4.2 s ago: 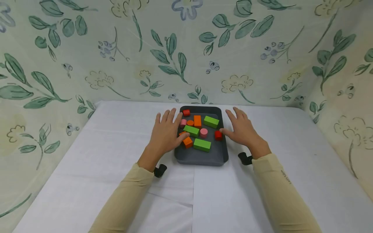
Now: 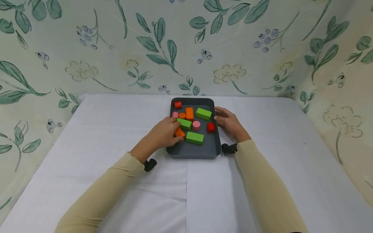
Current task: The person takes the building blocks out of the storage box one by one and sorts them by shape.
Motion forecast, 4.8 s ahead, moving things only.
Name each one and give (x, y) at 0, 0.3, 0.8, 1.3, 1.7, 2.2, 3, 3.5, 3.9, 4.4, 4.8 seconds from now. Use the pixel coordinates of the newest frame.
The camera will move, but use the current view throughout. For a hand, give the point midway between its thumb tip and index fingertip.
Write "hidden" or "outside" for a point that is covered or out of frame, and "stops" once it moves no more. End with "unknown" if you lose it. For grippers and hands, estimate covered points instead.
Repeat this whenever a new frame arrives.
orange rectangular block: (180, 133) (180, 134) (180, 134) (180, 134) (180, 134) (180, 134) (171, 125) (161, 124) (158, 121) (154, 113) (157, 114)
left hand: (184, 133) (183, 134) (183, 135) (183, 134) (184, 135) (185, 135) (175, 123) (164, 124) (161, 120) (158, 112) (159, 112)

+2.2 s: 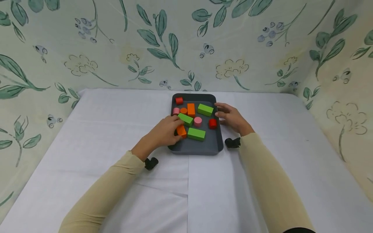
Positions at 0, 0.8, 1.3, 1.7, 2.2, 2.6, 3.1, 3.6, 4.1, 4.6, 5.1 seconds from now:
orange rectangular block: (181, 131) (172, 121) (162, 121) (160, 117) (156, 110) (159, 110) stops
left hand: (186, 131) (177, 120) (166, 121) (163, 117) (159, 108) (160, 108) (161, 111) (162, 110) (162, 111) (161, 104) (179, 110)

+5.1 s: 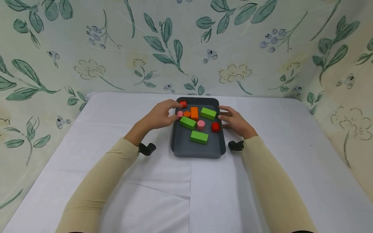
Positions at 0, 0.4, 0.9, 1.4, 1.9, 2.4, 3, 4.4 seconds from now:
green rectangular block: (199, 137) (199, 137) (199, 138) (197, 139) (199, 141) (198, 140) (197, 140) (143, 118)
left hand: (183, 112) (197, 130) (199, 135) (198, 134) (200, 138) (205, 139) (203, 140) (147, 118)

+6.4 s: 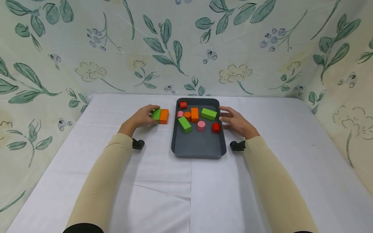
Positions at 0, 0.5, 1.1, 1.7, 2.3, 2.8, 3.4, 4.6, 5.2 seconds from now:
green rectangular block: (185, 124) (185, 124) (185, 124) (186, 126) (189, 127) (192, 129) (192, 130) (178, 121) (154, 119)
left hand: (161, 115) (161, 115) (169, 104) (187, 121) (191, 128) (199, 130) (198, 130) (184, 121) (159, 119)

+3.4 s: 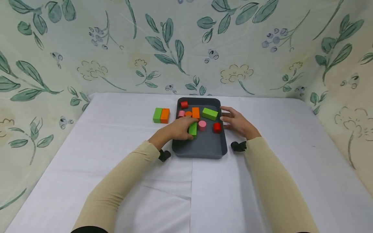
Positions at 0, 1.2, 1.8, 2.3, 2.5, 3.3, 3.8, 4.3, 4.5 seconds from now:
green rectangular block: (193, 129) (179, 121) (156, 118) (141, 112) (141, 112) (149, 114) stops
left hand: (199, 130) (185, 121) (160, 118) (145, 112) (146, 111) (152, 112) stops

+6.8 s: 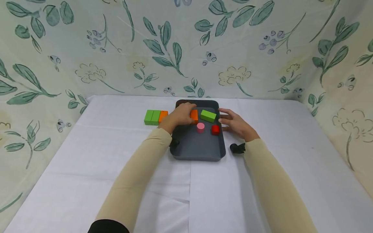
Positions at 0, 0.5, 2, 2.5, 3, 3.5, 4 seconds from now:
orange rectangular block: (194, 116) (195, 116) (179, 109) (155, 111) (136, 113) (136, 114) (139, 115)
left hand: (198, 113) (199, 116) (185, 110) (160, 112) (140, 112) (139, 112) (142, 114)

